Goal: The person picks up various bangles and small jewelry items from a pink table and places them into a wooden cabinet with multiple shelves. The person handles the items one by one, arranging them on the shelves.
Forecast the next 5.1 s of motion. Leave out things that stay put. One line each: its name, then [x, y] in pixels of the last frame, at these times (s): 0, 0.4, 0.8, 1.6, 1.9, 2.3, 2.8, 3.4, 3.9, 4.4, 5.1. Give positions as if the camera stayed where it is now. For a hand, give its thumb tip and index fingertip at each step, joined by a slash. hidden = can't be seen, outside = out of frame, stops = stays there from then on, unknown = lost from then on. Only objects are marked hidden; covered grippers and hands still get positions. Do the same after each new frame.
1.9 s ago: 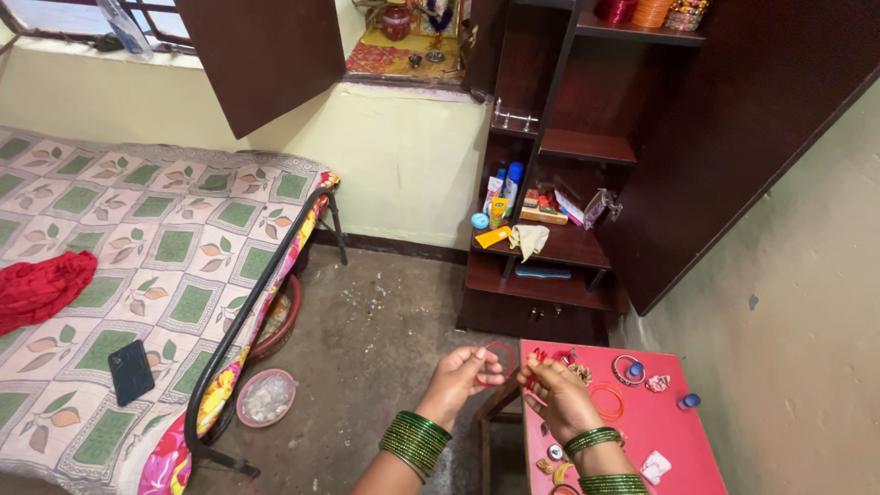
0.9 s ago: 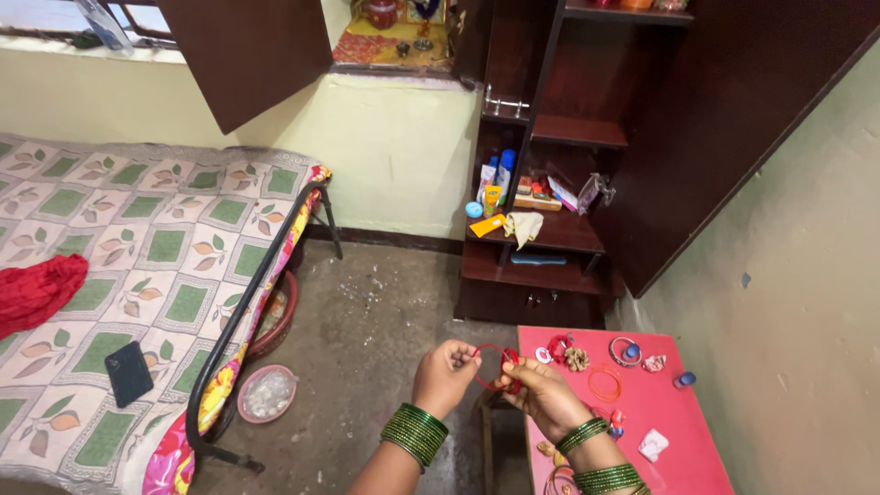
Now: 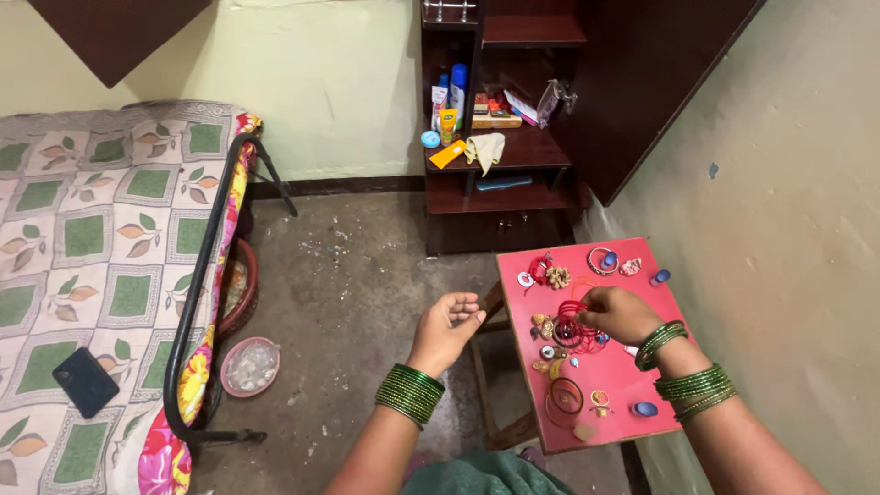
bunch of red bangles: [575, 320] [538, 333] [525, 336] [494, 310] [501, 313] [509, 317] [493, 308] [435, 291] [407, 278] [417, 255] [462, 217]
left hand: [482, 315]/[474, 300] [519, 341]/[510, 307] [533, 358]/[524, 345] [500, 305]/[507, 307] [503, 306]/[512, 303] [506, 315]/[517, 315] [483, 305]/[497, 307] [424, 280]/[431, 289] [400, 267]/[409, 276] [416, 239]/[421, 248] [457, 209]/[468, 213]
right hand: [581, 319]/[589, 315] [549, 339]/[552, 333] [539, 345]/[539, 337] [533, 314]/[529, 289] [506, 337]/[504, 290] [507, 343]/[503, 295] [489, 336]/[490, 287] [430, 320]/[432, 267] [396, 308]/[402, 254] [407, 281]/[417, 223] [459, 242]/[470, 192]

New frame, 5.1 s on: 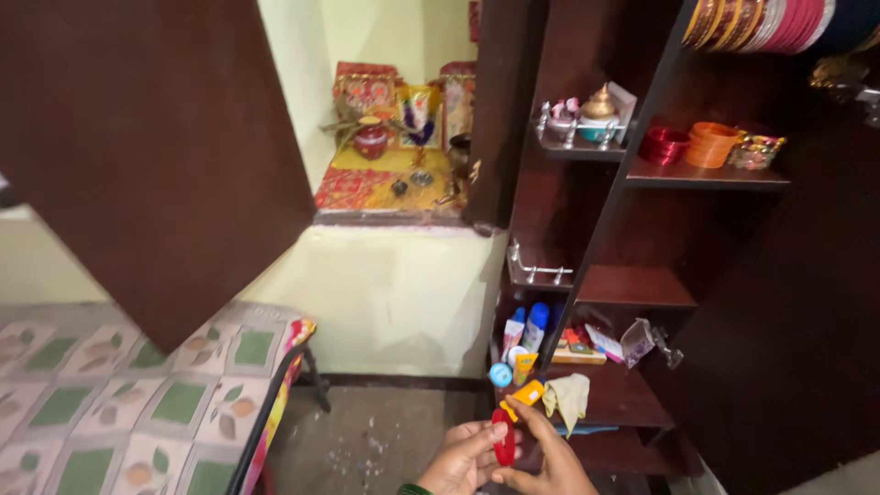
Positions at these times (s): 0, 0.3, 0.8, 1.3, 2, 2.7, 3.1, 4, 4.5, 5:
bunch of red bangles: [503, 436] [520, 390] [548, 379] [640, 310] [644, 207] [632, 211] [641, 208] [718, 216] [718, 216] hidden
left hand: [497, 425]/[509, 426] [510, 374]/[522, 379] [536, 354]/[554, 359] [600, 306]/[625, 323] [613, 289]/[628, 295] [591, 295]/[615, 305] [590, 296]/[613, 306] [578, 377]/[603, 387] [606, 420]/[630, 433] [630, 487]/outside
right hand: [499, 473]/[513, 404] [525, 422]/[527, 403] [546, 398]/[554, 389] [649, 328]/[655, 319] [660, 217]/[661, 211] [642, 210]/[648, 203] [661, 204]/[663, 189] [667, 424]/[666, 411] outside outside

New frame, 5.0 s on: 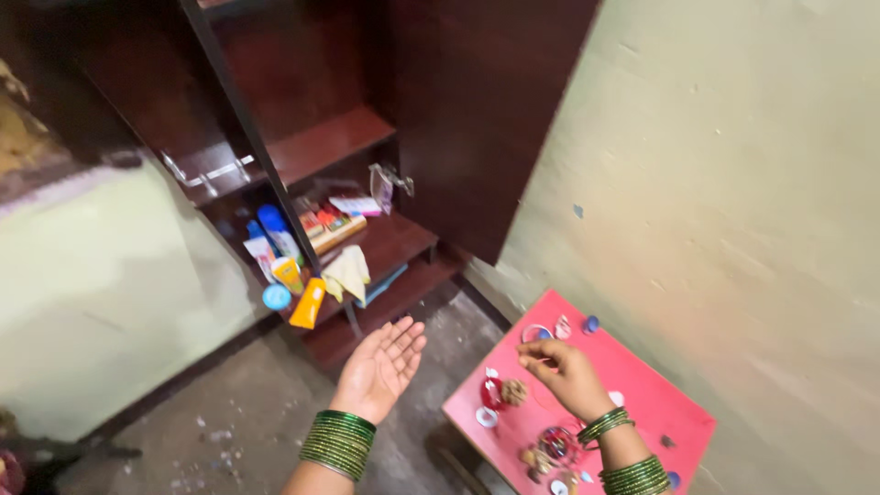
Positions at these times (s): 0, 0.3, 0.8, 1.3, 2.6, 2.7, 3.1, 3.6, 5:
left hand: [384, 328]/[408, 322] [379, 354]/[402, 347] [334, 408]/[358, 394] [332, 468]/[354, 449] outside outside outside outside outside
right hand: [523, 362]/[520, 351] [587, 376]/[583, 365] [580, 391]/[578, 382] [596, 426]/[594, 414] [513, 466]/[509, 456] [507, 467]/[506, 458] [509, 455]/[508, 445] [528, 489]/[537, 459] [535, 443]/[538, 439]

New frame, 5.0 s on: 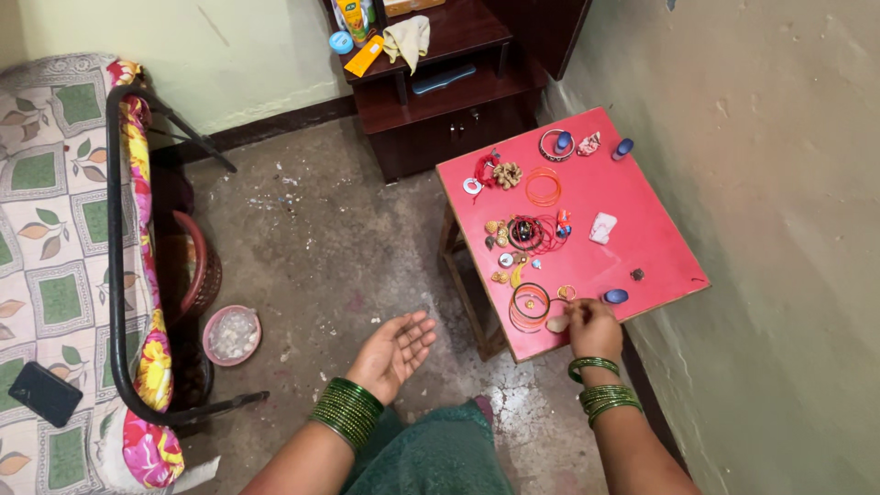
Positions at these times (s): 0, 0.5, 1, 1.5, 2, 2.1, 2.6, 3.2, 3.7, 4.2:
gold hoop earrings: [567, 292] [567, 292] [549, 281] [537, 272] [494, 327] [468, 354] outside [151, 385] [197, 291] [323, 266]
left hand: [406, 318]/[424, 316] [413, 321]/[431, 320] [411, 324]/[428, 324] [414, 325]/[432, 324] [461, 323]/[471, 317] [480, 318]/[487, 310] [487, 312]/[491, 309] [425, 293]/[427, 293] [413, 280]/[417, 280] [418, 292]/[422, 291]
right hand: [572, 306]/[577, 306] [578, 291]/[583, 290] [569, 291]/[581, 292] [572, 283]/[581, 285] [542, 293]/[543, 293] [531, 297]/[531, 297] [505, 302]/[502, 298] [553, 306]/[549, 300] [557, 333]/[556, 333] [549, 318]/[553, 310]

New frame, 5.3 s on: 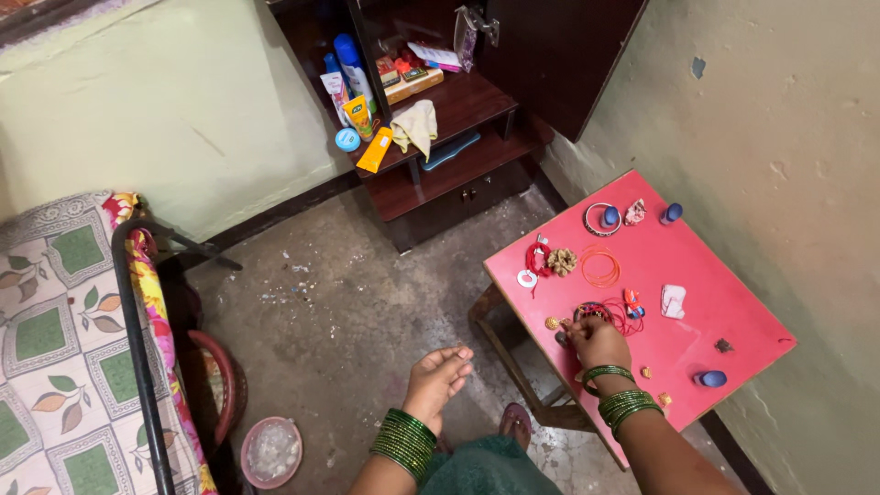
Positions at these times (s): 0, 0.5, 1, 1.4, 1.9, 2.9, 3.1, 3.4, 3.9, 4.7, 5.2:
gold hoop earrings: [465, 353] [431, 370] [266, 407] [167, 385] [279, 254] [289, 68] [309, 47] [333, 36] outside outside outside
gold dome earring: [567, 326] [543, 344] [353, 395] [275, 380] [361, 276] [349, 117] [360, 99] [411, 55] outside outside outside
left hand: [464, 352]/[466, 351] [457, 337]/[459, 334] [420, 300]/[422, 293] [382, 284]/[380, 275] [392, 244]/[389, 239] [418, 159]/[414, 159] [425, 149]/[423, 148] [428, 144]/[430, 144] [419, 102]/[420, 102] [425, 94]/[425, 97] [433, 93]/[434, 93]
right hand: [571, 332]/[573, 330] [567, 318]/[564, 313] [450, 308]/[448, 305] [412, 293]/[412, 286] [439, 250]/[432, 248] [437, 167]/[432, 165] [448, 160]/[444, 157] [483, 118]/[479, 113] [484, 46]/[483, 45] [461, 10]/[464, 9] [438, 11]/[439, 8]

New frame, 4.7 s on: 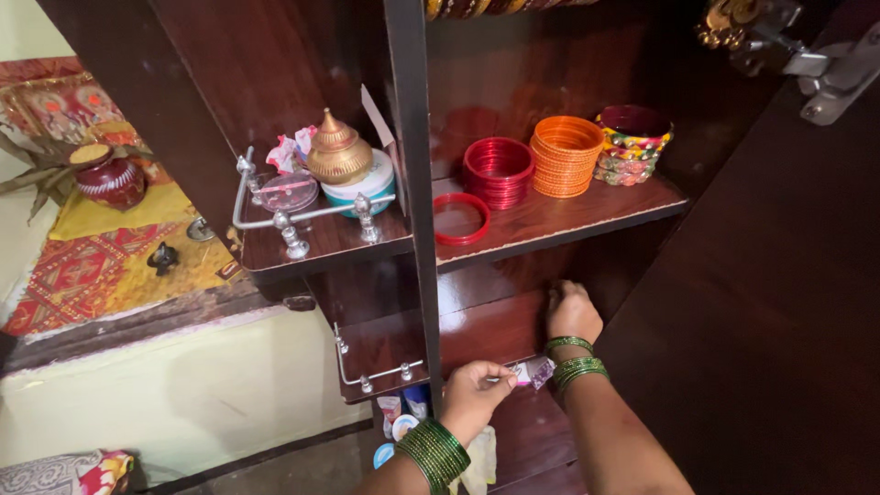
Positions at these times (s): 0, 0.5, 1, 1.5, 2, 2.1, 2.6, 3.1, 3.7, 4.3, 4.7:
gold hoop earrings: [513, 374] [514, 368] [532, 359] [534, 353] [544, 305] [541, 297] [622, 297] stops
left hand: [514, 380]/[512, 378] [520, 372]/[519, 369] [525, 354]/[528, 355] [517, 358]/[515, 352] [500, 373]/[502, 367] [497, 376]/[499, 370] [489, 385]/[492, 380] [518, 397]/[524, 391] [544, 488]/[549, 478] outside outside
right hand: [555, 288]/[558, 285] [540, 301]/[540, 294] [534, 359]/[528, 349] [540, 350]/[536, 345] [549, 303]/[555, 296] [546, 294]/[552, 289] [548, 284]/[551, 274] [576, 338]/[582, 329] [620, 494]/[623, 481] outside outside

